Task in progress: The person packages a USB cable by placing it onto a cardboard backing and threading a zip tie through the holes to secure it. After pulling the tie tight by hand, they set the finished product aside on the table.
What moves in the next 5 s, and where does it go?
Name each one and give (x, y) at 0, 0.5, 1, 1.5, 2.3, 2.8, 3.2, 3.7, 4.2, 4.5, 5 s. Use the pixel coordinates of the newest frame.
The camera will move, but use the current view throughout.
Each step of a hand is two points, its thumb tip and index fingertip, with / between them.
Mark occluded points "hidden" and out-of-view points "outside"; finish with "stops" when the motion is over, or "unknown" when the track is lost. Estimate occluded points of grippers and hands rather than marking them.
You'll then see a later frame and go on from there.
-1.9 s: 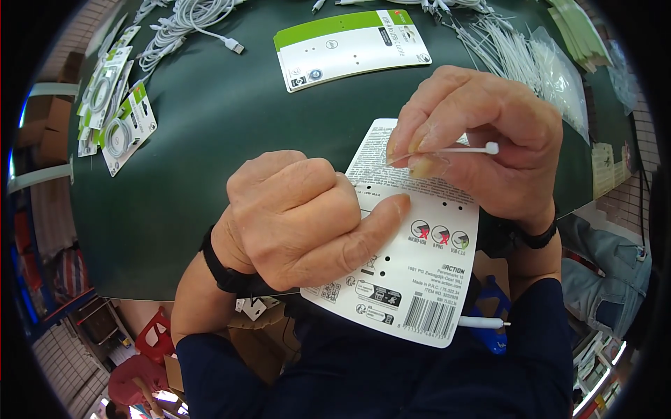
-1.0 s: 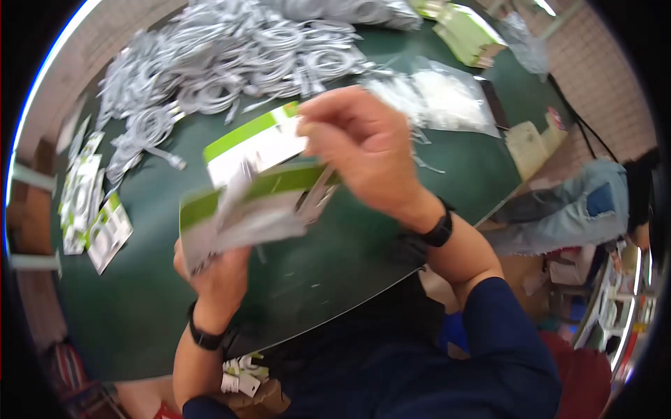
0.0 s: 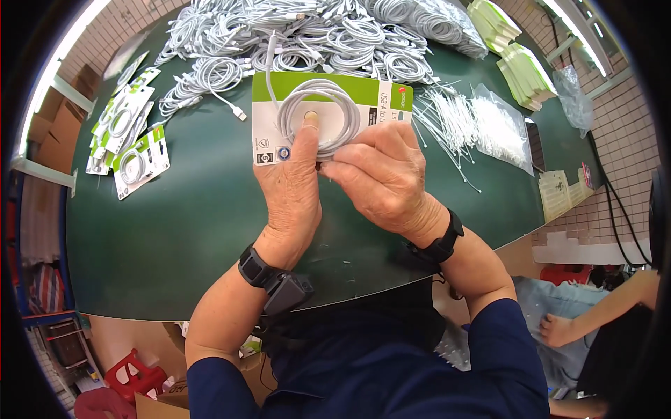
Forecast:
green and white backing card: (332, 117) (323, 124) (325, 129) (324, 134) (322, 122) (317, 120) (317, 121) (320, 129) (322, 136) (322, 138) (328, 126)
coiled white USB cable: (318, 117) (309, 125) (318, 130) (325, 132) (326, 124) (320, 123) (319, 123) (328, 127) (326, 132) (328, 134) (329, 128)
white zip tie: (319, 169) (320, 172) (333, 178) (326, 171) (337, 202) (337, 206) (335, 205) (340, 157) (336, 130) (334, 136) (335, 175)
left hand: (311, 121)/(293, 104) (305, 126)/(289, 112) (311, 132)/(302, 120) (314, 132)/(302, 123) (310, 131)/(296, 111) (305, 130)/(288, 112) (306, 132)/(292, 109) (313, 134)/(302, 121) (318, 136)/(311, 125) (323, 139)/(318, 128) (318, 134)/(303, 113)
right hand: (337, 174)/(334, 168) (336, 192)/(328, 186) (336, 173)/(334, 165) (329, 173)/(339, 168) (328, 183)/(334, 176) (323, 189)/(330, 184) (318, 197)/(331, 192) (331, 164)/(348, 154) (344, 141)/(336, 128) (348, 141)/(332, 128) (355, 170)/(341, 167)

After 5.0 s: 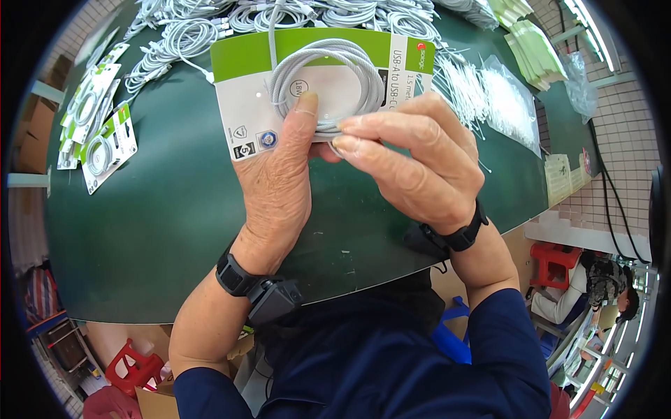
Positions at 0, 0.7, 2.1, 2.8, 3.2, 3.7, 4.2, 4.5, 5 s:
green and white backing card: (325, 87) (322, 88) (307, 79) (311, 67) (298, 96) (343, 111) (358, 114) (353, 112) (349, 133)
coiled white USB cable: (326, 89) (331, 91) (289, 99) (285, 78) (287, 105) (342, 119) (351, 115) (348, 106) (348, 141)
white zip tie: (334, 150) (339, 162) hidden hidden hidden (329, 159) (343, 151) (340, 143) (334, 136)
left hand: (312, 97)/(292, 71) (315, 100)/(297, 81) (292, 113)/(299, 91) (283, 112)/(287, 84) (272, 110)/(267, 91) (321, 122)/(306, 90) (335, 119)/(320, 91) (337, 114)/(326, 93) (344, 143)/(336, 117)
right hand: (359, 143)/(346, 142) (361, 151)/(348, 147) (301, 147)/(313, 137) (319, 123)/(324, 124) (392, 38)/(384, 37) (399, 144)/(364, 121) (413, 134)/(371, 113) (368, 142)/(348, 105) (358, 96)/(352, 91)

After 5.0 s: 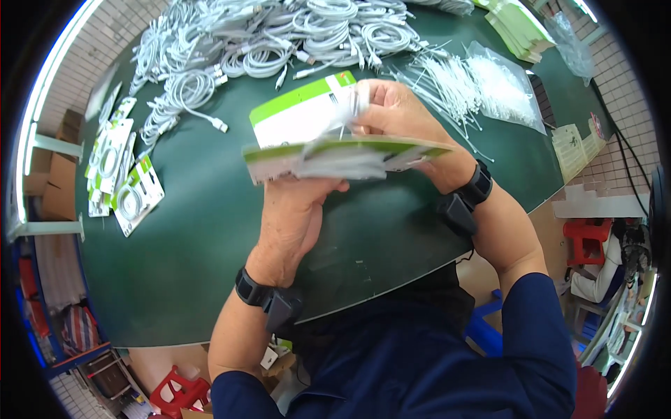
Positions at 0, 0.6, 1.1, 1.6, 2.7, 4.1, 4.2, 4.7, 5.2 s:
green and white backing card: (341, 157) (318, 124) (328, 122) (336, 151) (325, 144) (342, 150) (342, 150) (354, 156) (371, 168)
coiled white USB cable: (341, 164) (308, 128) (313, 117) (324, 167) (325, 154) (325, 166) (326, 163) (339, 168) (354, 181)
white zip tie: (330, 161) (320, 155) (317, 149) hidden hidden (323, 141) (322, 141) (334, 142) (348, 150)
white zip tie: hidden hidden hidden hidden hidden hidden hidden (395, 97) (393, 113)
left hand: (337, 167)/(327, 144) (308, 142)/(296, 121) (286, 133)/(281, 115) (306, 161)/(286, 123) (303, 155)/(308, 140) (300, 172)/(303, 164) (300, 173)/(303, 165) (308, 176)/(313, 169) (323, 187)/(331, 178)
right hand: (343, 120)/(338, 116) (375, 76)/(359, 75) (362, 90)/(353, 80) (357, 128)/(344, 114) (341, 139)/(351, 128) (408, 94)/(415, 92) (406, 99)/(414, 98) (404, 99)/(408, 94) (380, 89)/(369, 83)

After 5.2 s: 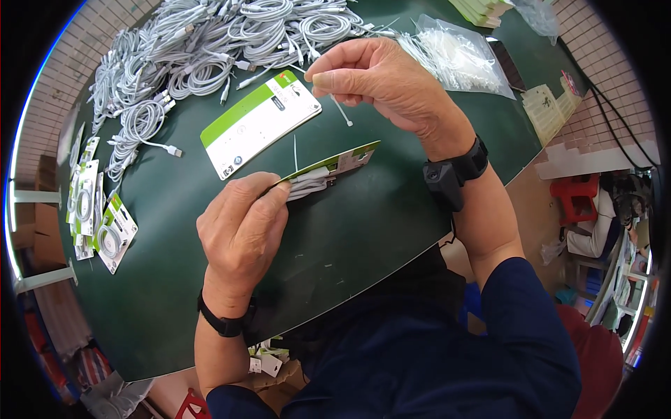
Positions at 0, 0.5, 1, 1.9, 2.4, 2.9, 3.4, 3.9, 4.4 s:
white zip tie: (338, 105) (310, 80) (324, 122) (290, 121) (289, 145) (288, 146) (304, 192) (329, 208) (323, 192)
right hand: (318, 82)/(308, 78) (306, 96)/(297, 94) (300, 100)/(301, 111) (285, 111)/(284, 111) (280, 124)/(281, 125) (281, 133)/(278, 133) (283, 162)/(285, 162) (287, 162)/(284, 161) (286, 154)/(287, 153)

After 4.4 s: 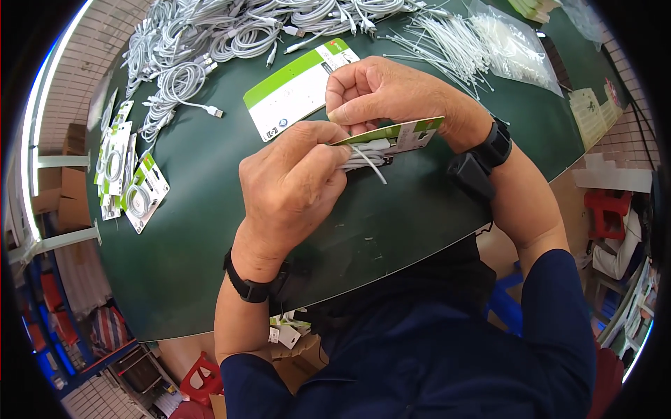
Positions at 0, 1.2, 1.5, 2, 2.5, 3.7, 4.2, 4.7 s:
green and white backing card: (377, 139) (345, 171) (351, 175) (358, 179) (357, 181) (358, 179) (346, 170) (341, 168)
coiled white USB cable: (364, 155) (342, 162) (350, 169) (355, 173) (355, 174) (355, 173) (345, 168) (338, 163)
white zip tie: (369, 162) (314, 124) (319, 117) (328, 117) (322, 121) (326, 112) (352, 156) (325, 141)
left hand: (332, 159)/(336, 158) (316, 152)/(317, 136) (326, 159)/(329, 143) (332, 161)/(334, 149) (336, 162)/(335, 152) (336, 162)/(337, 151) (322, 153)/(333, 135) (315, 154)/(324, 135)
right hand: (335, 120)/(335, 119) (344, 136)/(330, 123) (330, 126)/(319, 99) (335, 129)/(332, 120) (330, 123)/(332, 113) (325, 109)/(322, 99) (350, 147)/(328, 146) (352, 151)/(330, 147)

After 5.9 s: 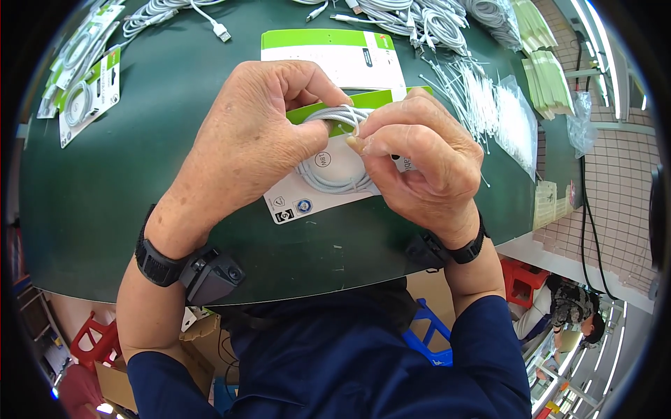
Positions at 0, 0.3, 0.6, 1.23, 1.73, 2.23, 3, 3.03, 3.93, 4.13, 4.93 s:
green and white backing card: (341, 157) (340, 155) (341, 158) (359, 143) (368, 141) (367, 142) (365, 172) (364, 174) (320, 65) (327, 76) (347, 81)
coiled white USB cable: (335, 150) (336, 149) (336, 152) (338, 143) (356, 142) (340, 145) (338, 176) (338, 178) (305, 86) (316, 99) (343, 105)
white zip tie: (355, 123) (356, 119) (347, 123) (333, 110) (355, 110) (329, 112) (347, 113) (345, 116) hidden hidden hidden
left hand: (323, 125)/(339, 113) (321, 123)/(340, 112) (320, 127)/(340, 114) (316, 118)/(340, 106) (333, 118)/(350, 104) (316, 120)/(338, 105) (325, 171)/(361, 145) (327, 176)/(361, 146) (296, 66)/(297, 10) (309, 81)/(323, 32) (347, 86)/(371, 65)
right hand: (364, 135)/(378, 144) (363, 133)/(376, 137) (361, 138)/(364, 145) (453, 76)/(461, 62) (405, 112)/(381, 95) (373, 165)/(359, 87) (367, 109)/(376, 110) (366, 109)/(374, 110) (398, 70)/(383, 53) (350, 94)/(340, 70) (355, 97)/(363, 72)

